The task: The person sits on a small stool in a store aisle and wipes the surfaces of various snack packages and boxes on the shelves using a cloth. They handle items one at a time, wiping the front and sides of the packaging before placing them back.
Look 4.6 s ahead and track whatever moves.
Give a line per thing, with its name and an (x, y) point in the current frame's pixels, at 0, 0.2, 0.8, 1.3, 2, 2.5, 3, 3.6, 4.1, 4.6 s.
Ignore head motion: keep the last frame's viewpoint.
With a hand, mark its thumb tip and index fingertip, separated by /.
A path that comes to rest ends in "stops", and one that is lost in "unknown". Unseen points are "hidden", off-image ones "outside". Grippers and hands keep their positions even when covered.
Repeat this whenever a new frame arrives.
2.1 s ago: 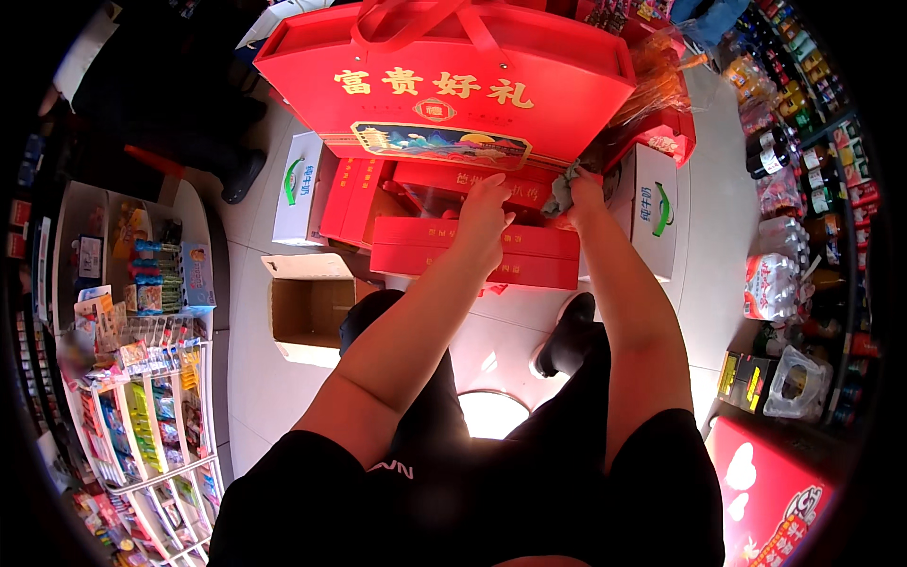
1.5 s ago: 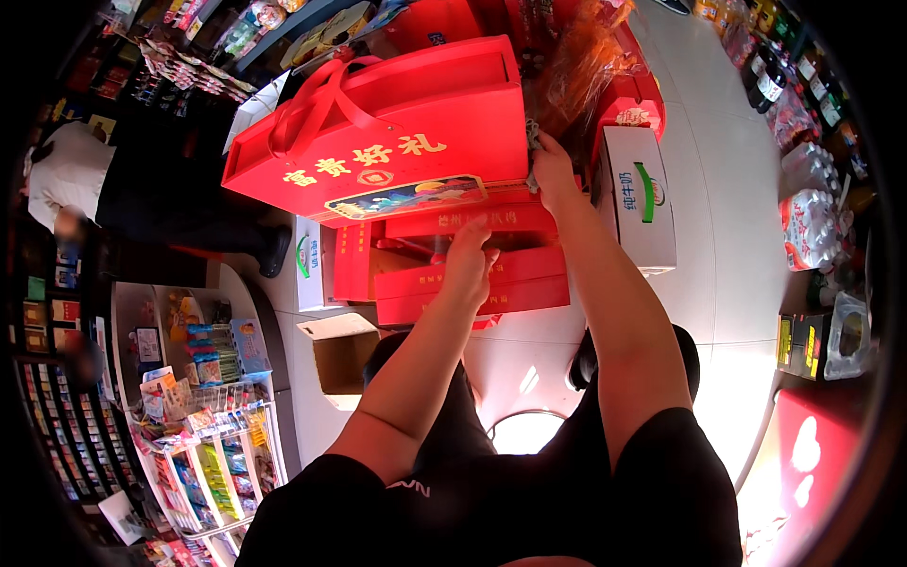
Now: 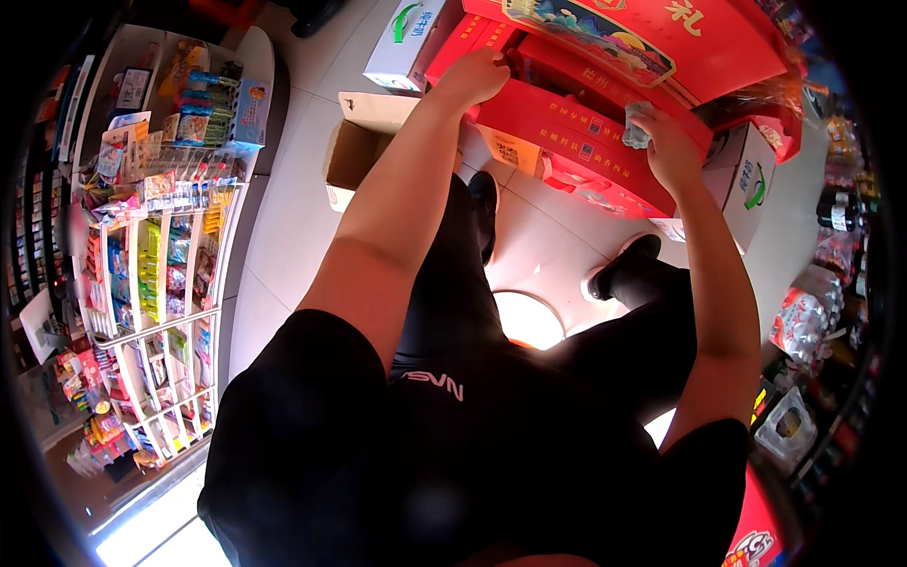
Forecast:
grey-green cloth: (636, 125) (667, 174) (680, 237) (666, 232) (676, 224) (603, 155) (508, 61) (448, 73) (472, 3) outside
pair of slim red gift boxes: (574, 142) (577, 147) (585, 145) (593, 161) (599, 186) stops
left hand: (500, 70)/(495, 57) (493, 88)/(483, 77) (501, 101)/(490, 97) (528, 128)/(511, 123) (527, 174)/(509, 137) (422, 48)/(426, 45) (426, 51)/(430, 49) (412, 40)/(414, 40) (438, 36)/(441, 33) (483, 30)/(486, 23)
right hand: (655, 140)/(635, 121) (676, 163)/(672, 159) (675, 205)/(676, 196) (667, 197)/(662, 196) (685, 191)/(690, 183) (619, 116)/(601, 119) (521, 60)/(508, 35) (472, 87)/(451, 77) (474, 102)/(459, 91) outside

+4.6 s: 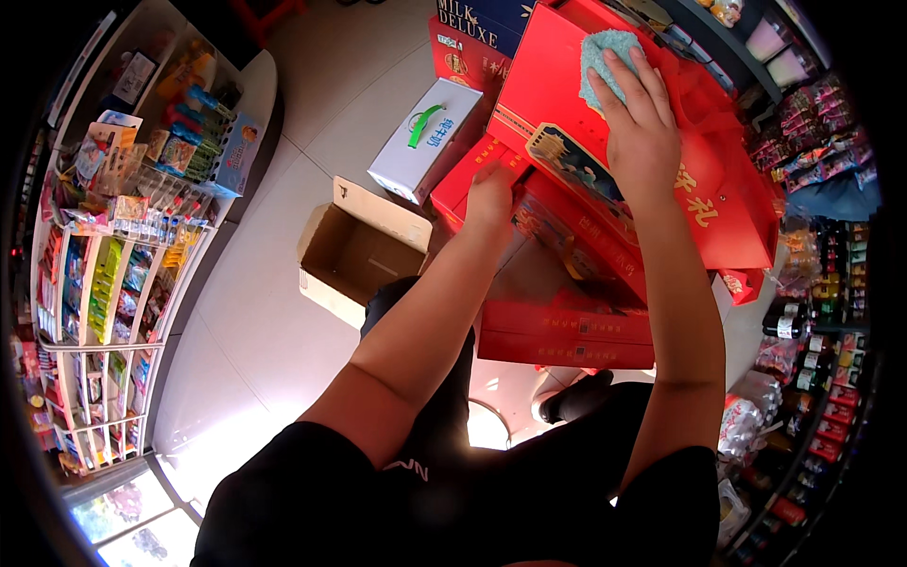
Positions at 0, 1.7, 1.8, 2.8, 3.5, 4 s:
grey-green cloth: (605, 64) (613, 50) (622, 57) (739, 190) (664, 307) (649, 282)
left hand: (508, 171)/(510, 159) (506, 163)/(507, 155) (505, 163)/(507, 156) (560, 179)/(567, 174) (561, 190)/(565, 188) (535, 181)/(537, 174)
right hand: (612, 111)/(592, 82) (638, 60)/(614, 32) (649, 67)/(624, 41) (753, 203)/(740, 169) (679, 306)/(684, 285) (629, 282)/(629, 277)

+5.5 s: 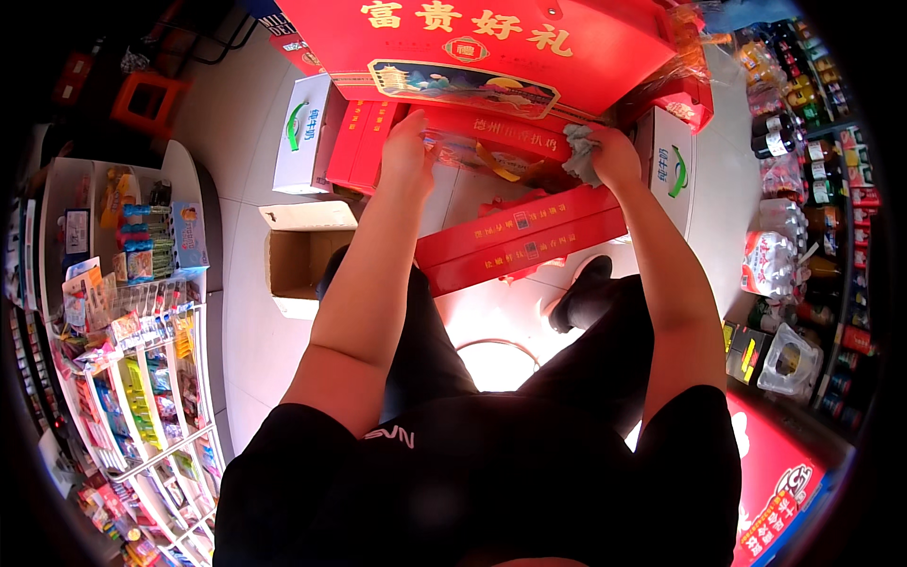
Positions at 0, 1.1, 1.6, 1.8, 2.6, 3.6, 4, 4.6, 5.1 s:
grey-green cloth: (581, 152) (598, 158) (661, 216) (658, 217) (635, 191) (705, 193) (732, 207) (724, 209) (723, 100)
small orange stool with metal ring base: (496, 374) (496, 374) (496, 374) (496, 374) (542, 359) (681, 470) (681, 470) hidden hidden
left hand: (422, 115)/(426, 109) (465, 152)/(469, 145) (545, 296)/(544, 281) (536, 365)/(533, 350) (546, 394)/(552, 387) (595, 320)/(590, 297) (712, 251)/(712, 221) (709, 157)/(686, 136) (723, 178)/(705, 171)
right hand: (595, 150)/(587, 138) (619, 147)/(604, 139) (687, 219)/(677, 200) (684, 220)/(676, 204) (659, 191)/(650, 181) (722, 194)/(719, 179) (748, 217)/(746, 203) (743, 214)/(735, 199) (728, 110)/(729, 95)

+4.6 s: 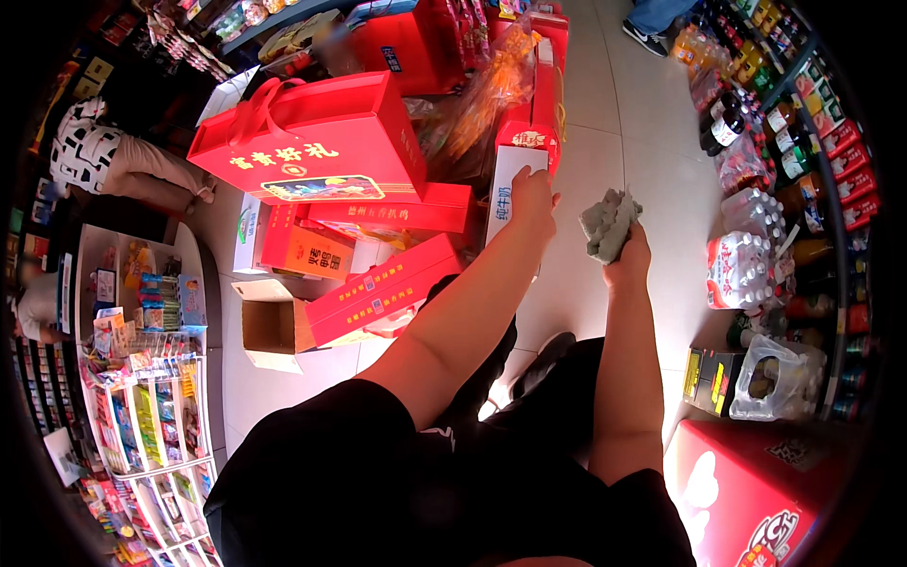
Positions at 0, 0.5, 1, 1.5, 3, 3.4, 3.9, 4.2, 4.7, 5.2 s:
grey-green cloth: (608, 224) (572, 105) (540, 138) (561, 169) hidden (571, 305) (547, 290) (499, 276) (519, 285) (493, 265)
left hand: (548, 175)/(531, 162) (566, 191)/(561, 190) (568, 187)/(564, 172) (599, 198)/(597, 173) (629, 298)/(646, 283) (599, 250)/(603, 224) (510, 236)/(511, 199) (502, 256)/(523, 209) (484, 268)/(524, 224) (497, 253)/(523, 222)
right hand: (632, 221)/(624, 207) (579, 112)/(581, 95) (552, 154)/(543, 132) (575, 182)/(557, 160) (554, 313)/(568, 292) (581, 307)/(584, 292) (553, 295)/(559, 287) (508, 278)/(509, 267) (521, 285)/(524, 279) (495, 264)/(493, 258)

